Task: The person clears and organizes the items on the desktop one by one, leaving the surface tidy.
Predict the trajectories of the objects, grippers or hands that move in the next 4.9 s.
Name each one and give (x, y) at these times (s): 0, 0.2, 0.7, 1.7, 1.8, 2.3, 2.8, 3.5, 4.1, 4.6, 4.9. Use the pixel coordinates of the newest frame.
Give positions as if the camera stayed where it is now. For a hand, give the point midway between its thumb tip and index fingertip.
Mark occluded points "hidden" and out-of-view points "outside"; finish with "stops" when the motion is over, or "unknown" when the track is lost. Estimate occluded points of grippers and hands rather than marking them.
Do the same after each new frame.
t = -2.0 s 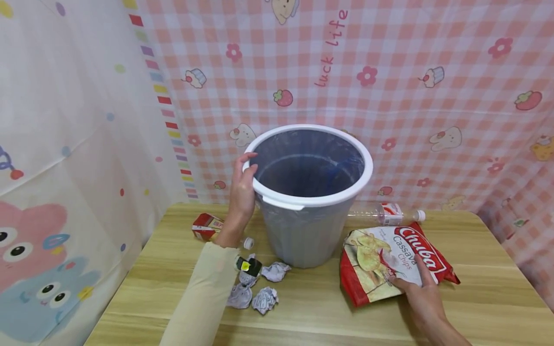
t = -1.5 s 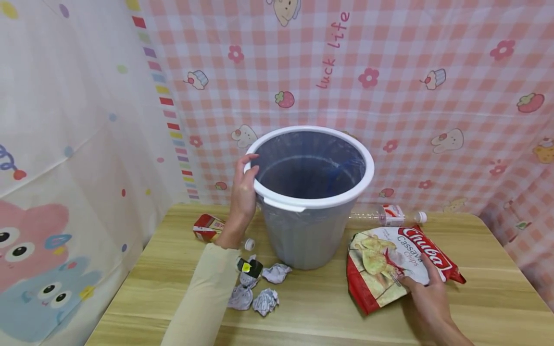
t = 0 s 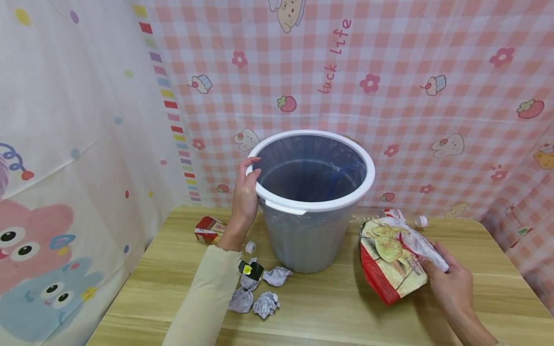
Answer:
red and white cassava chips bag: (401, 256) (400, 256) (400, 256) (403, 245) (405, 244) (416, 234) (424, 226) (437, 212) (450, 197) (449, 185) (447, 171)
right hand: (421, 243) (421, 242) (421, 240) (425, 224) (426, 222) (437, 213) (447, 205) (462, 190) (479, 173) (478, 159) (476, 145)

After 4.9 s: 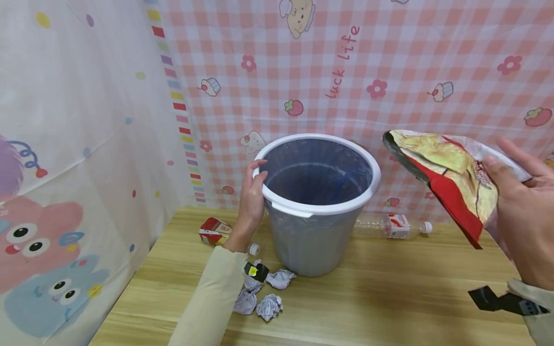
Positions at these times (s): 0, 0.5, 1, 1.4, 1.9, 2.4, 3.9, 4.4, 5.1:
red and white cassava chips bag: (454, 177) (444, 168) (423, 162) (395, 159) (363, 161) (342, 161) (321, 169) (319, 171) (314, 172)
left hand: (265, 167) (265, 167) (264, 167) (265, 167) (263, 166) (261, 164) (255, 160) unknown
right hand: (484, 151) (474, 138) (452, 127) (421, 126) (384, 128) (360, 129) (331, 141) (331, 144) (332, 147)

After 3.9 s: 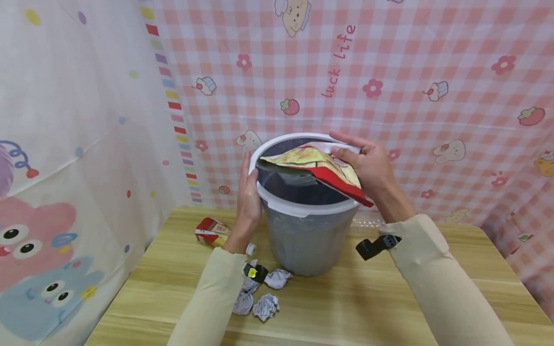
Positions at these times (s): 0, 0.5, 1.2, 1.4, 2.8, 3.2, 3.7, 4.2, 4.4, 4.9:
red and white cassava chips bag: (317, 168) (315, 170) (310, 171) (309, 172) (308, 185) stops
right hand: (327, 140) (327, 143) (328, 146) (327, 148) (325, 151) (327, 147) (344, 144) (387, 158) (397, 166) (420, 192)

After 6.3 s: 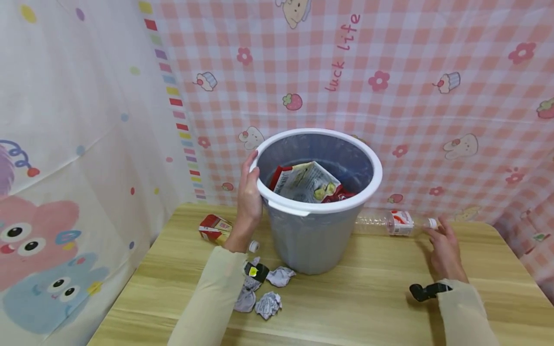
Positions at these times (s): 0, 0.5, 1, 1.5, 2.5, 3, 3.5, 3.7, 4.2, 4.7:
clear plastic water bottle with red and white label: (392, 223) (392, 223) (388, 222) (386, 223) (387, 225) (390, 226) (391, 227) (390, 228) (396, 229) (409, 219)
right hand: (424, 217) (421, 218) (413, 217) (410, 218) (409, 220) (413, 220) (413, 221) (412, 222) (417, 224) (433, 219)

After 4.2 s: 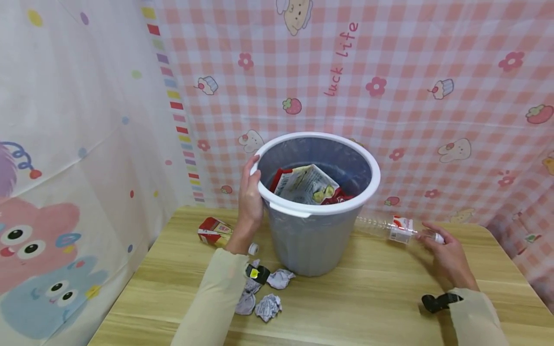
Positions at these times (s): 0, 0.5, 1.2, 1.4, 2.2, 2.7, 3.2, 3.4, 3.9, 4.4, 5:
clear plastic water bottle with red and white label: (396, 229) (407, 218) (422, 208) (423, 205) (425, 190) (427, 184) (428, 180) (428, 176) (425, 169) (418, 163) (397, 155)
right hand: (413, 226) (428, 220) (442, 213) (444, 209) (447, 198) (447, 193) (448, 188) (449, 186) (449, 178) (442, 171) (425, 160)

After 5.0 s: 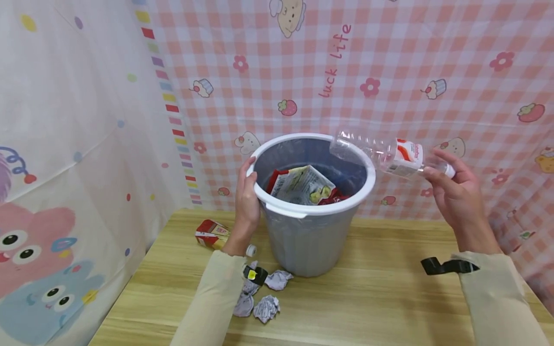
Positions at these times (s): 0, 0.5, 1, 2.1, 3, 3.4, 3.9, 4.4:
clear plastic water bottle with red and white label: (391, 155) (360, 148) (332, 148) (306, 175) (305, 183) stops
right hand: (419, 159) (388, 149) (356, 144) (324, 171) (328, 172) (335, 157) (342, 153) (345, 152)

